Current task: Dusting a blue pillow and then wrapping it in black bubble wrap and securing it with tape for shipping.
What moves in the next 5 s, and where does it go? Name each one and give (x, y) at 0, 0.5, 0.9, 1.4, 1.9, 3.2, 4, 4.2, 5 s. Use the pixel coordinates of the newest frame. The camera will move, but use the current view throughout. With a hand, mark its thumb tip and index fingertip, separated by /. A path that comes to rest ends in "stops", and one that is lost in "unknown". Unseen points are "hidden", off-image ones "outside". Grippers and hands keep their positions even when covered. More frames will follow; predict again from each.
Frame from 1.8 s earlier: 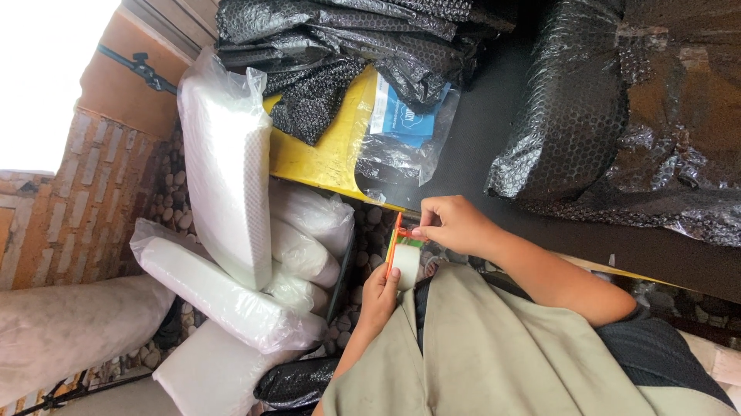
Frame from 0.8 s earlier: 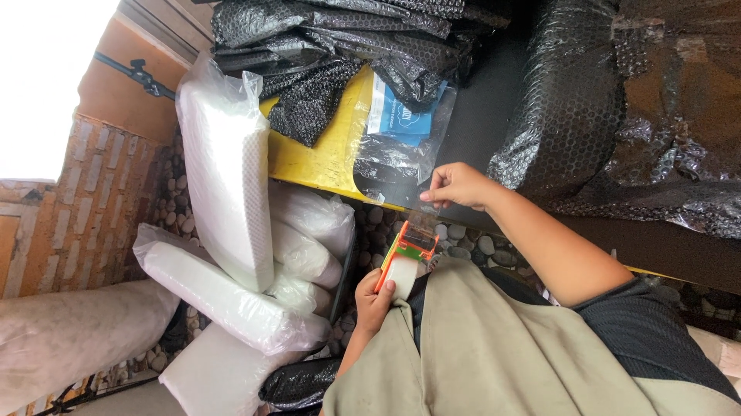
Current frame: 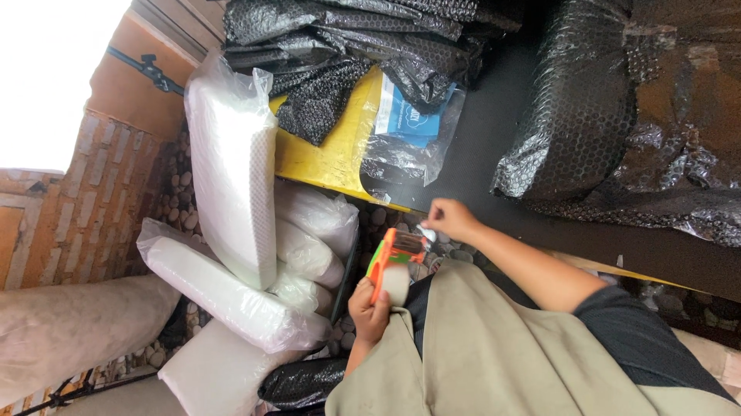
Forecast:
orange and green tape dispenser: (394, 268) (365, 285) (370, 284) (388, 265) (405, 262) (490, 254) (493, 259) (487, 269) (382, 281)
clear tape strip: (426, 232) (400, 213) stops
clear tape strip: hidden hidden hidden hidden hidden (556, 220) (514, 213) (492, 234) (423, 223)
left hand: (384, 291)/(377, 308) (354, 305)/(355, 324) (358, 304)/(359, 323) (379, 285)/(387, 293) (404, 282)/(392, 291) (491, 269)/(473, 290) (487, 284)/(467, 302) (495, 298)/(472, 313) (379, 309)/(377, 329)
right hand: (423, 226)/(432, 221) (396, 202)/(405, 201) (394, 204)/(422, 177) (395, 242)/(394, 223) (417, 232)/(423, 232) (564, 213)/(579, 213) (511, 199)/(522, 197) (481, 234)/(488, 233) (424, 217)/(432, 212)

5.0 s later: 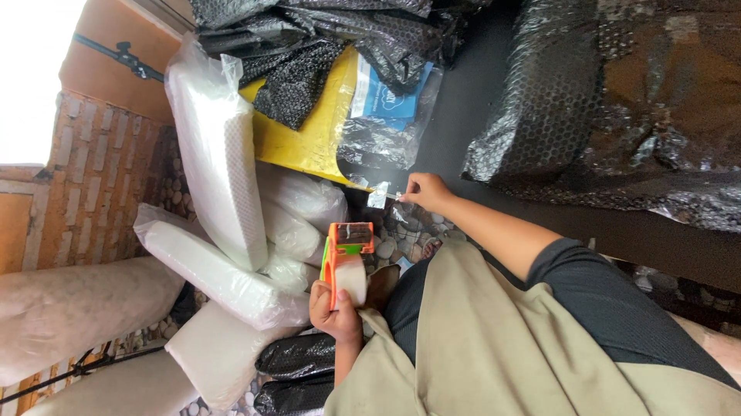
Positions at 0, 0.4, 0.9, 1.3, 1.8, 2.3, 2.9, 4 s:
orange and green tape dispenser: (346, 265) (331, 266) (351, 244) (393, 230) (431, 229) (463, 238) (448, 250) (344, 245)
clear tape strip: hidden hidden hidden hidden hidden (509, 198) (469, 202) (424, 211)
left hand: (341, 292)/(343, 310) (323, 285)/(322, 308) (336, 265)/(339, 284) (386, 250)/(381, 271) (434, 242)/(423, 259) (461, 253)/(456, 266) (441, 272)/(420, 292) (336, 266)/(324, 286)
right hand: (401, 200)/(409, 195) (399, 198)/(407, 194) (390, 190)/(403, 187) (411, 208)/(415, 200) (440, 204)/(448, 197) (526, 182)/(531, 176) (470, 187)/(483, 186) (423, 204)/(431, 201)

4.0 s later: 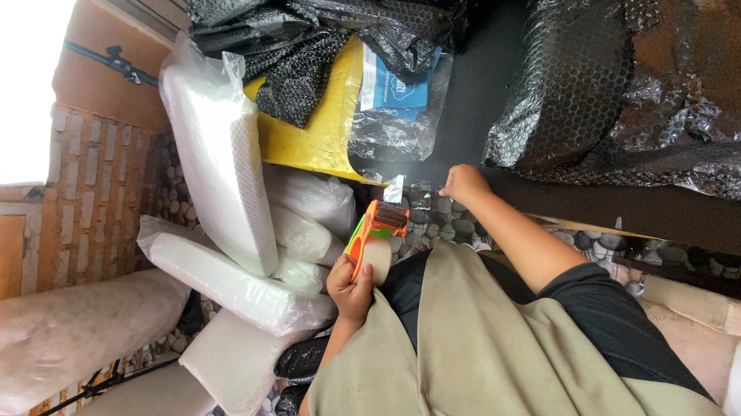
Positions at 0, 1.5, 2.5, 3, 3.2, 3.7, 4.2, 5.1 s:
orange and green tape dispenser: (374, 242) (438, 212) (442, 218) (444, 221) (447, 224) (444, 228) (423, 239) (373, 258)
clear tape strip: hidden hidden hidden (489, 174) (483, 171) (475, 181) (445, 203) (461, 210)
left hand: (368, 264)/(356, 286) (440, 231)/(426, 245) (440, 242)/(424, 254) (440, 241)/(426, 258) (439, 247)/(425, 261) (436, 254)/(417, 266) (428, 270)/(401, 283) (372, 281)/(352, 297)
right hand: (441, 194)/(450, 190) (450, 182)/(458, 177) (456, 189)/(466, 183) (505, 164)/(520, 164) (490, 154)/(506, 149) (466, 163)/(487, 160) (431, 198)/(447, 199) (463, 200)/(467, 193)

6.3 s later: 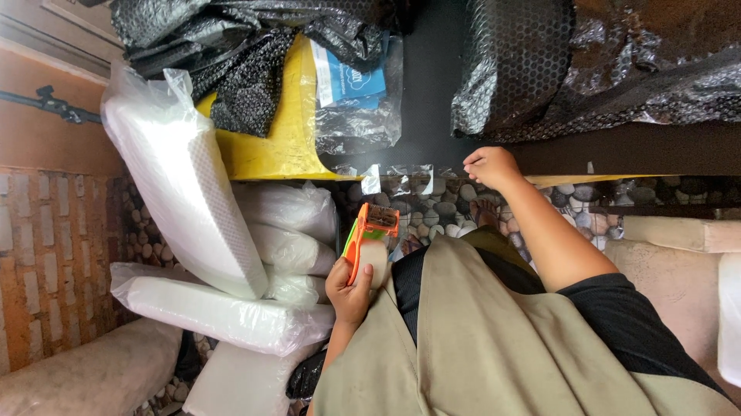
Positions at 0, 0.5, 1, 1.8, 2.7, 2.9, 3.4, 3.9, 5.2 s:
orange and green tape dispenser: (369, 244) (394, 231) (416, 219) (429, 217) (409, 226) (409, 227) (413, 233) (431, 234) (407, 252)
clear tape strip: hidden hidden hidden hidden (442, 193) (447, 198) (462, 172) (461, 184) (425, 222)
left hand: (369, 264)/(356, 287) (394, 248)/(380, 273) (413, 239)/(407, 262) (437, 231)/(422, 250) (410, 241)/(394, 256) (413, 239)/(392, 255) (401, 252)/(387, 267) (421, 253)/(402, 269) (411, 270)/(395, 296)
right hand: (469, 170)/(467, 164) (451, 176)/(449, 174) (448, 157)/(446, 155) (437, 189)/(442, 185) (447, 185)/(451, 177) (460, 182)/(466, 181) (473, 159)/(482, 156) (466, 164)/(478, 164) (420, 216)/(433, 217)

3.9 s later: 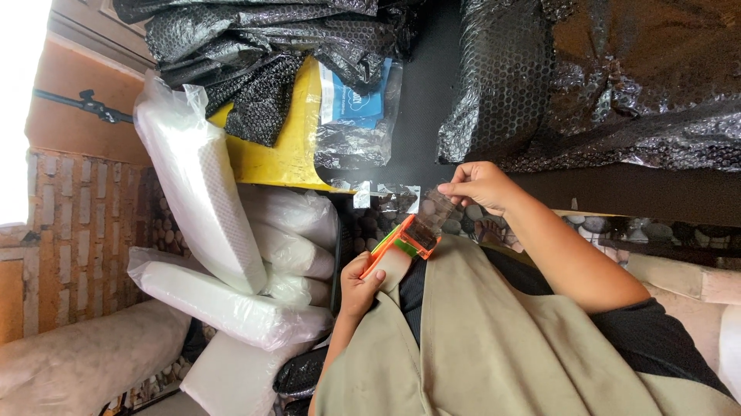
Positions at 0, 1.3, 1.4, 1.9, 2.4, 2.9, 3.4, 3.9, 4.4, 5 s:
orange and green tape dispenser: (397, 252) (373, 267) (371, 267) (371, 265) (370, 272) (363, 278) (361, 280) (353, 267) (353, 268) (351, 259)
clear tape strip: (435, 207) (404, 239) (403, 240) (405, 227) (405, 229) (390, 247) (394, 250) (416, 243) (458, 212) (462, 208)
left hand: (384, 270)/(368, 282) (373, 284)/(357, 307) (372, 286)/(355, 308) (354, 285)/(346, 298) (359, 291)/(343, 304) (351, 300)/(339, 312) (352, 305)/(340, 314) (344, 296)/(338, 308) (341, 283)/(336, 298) (338, 274)/(335, 290)
right hand: (440, 189)/(453, 189) (400, 233)/(413, 235) (399, 234)/(412, 237) (409, 215)/(421, 212) (409, 218)/(421, 215) (384, 242)/(395, 245) (386, 249)/(396, 252) (415, 238)/(423, 240) (455, 203)/(459, 198) (453, 199)/(486, 188)

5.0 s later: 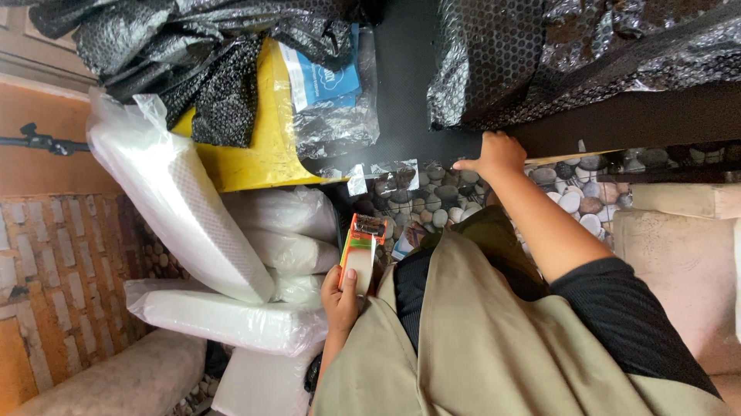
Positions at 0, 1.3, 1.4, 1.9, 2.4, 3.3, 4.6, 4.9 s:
orange and green tape dispenser: (361, 252) (381, 76) stops
pillow in black bubble wrap: (591, 40) outside outside outside outside outside outside outside
left hand: (352, 270)/(352, 287) (604, 106)/(631, 61) (584, 87)/(595, 52) (586, 85)/(574, 63) (600, 109)/(572, 63) (630, 43)/(628, 33) (361, 169)/(355, 167) (316, 200)/(319, 209)
right hand: (455, 167)/(487, 149) (645, 58)/(629, 49) (628, 57)/(619, 52) (638, 99)/(636, 69) (687, 46)/(685, 44) (683, 21)/(682, 19) (647, 69)/(658, 23) (645, 64)/(654, 21)

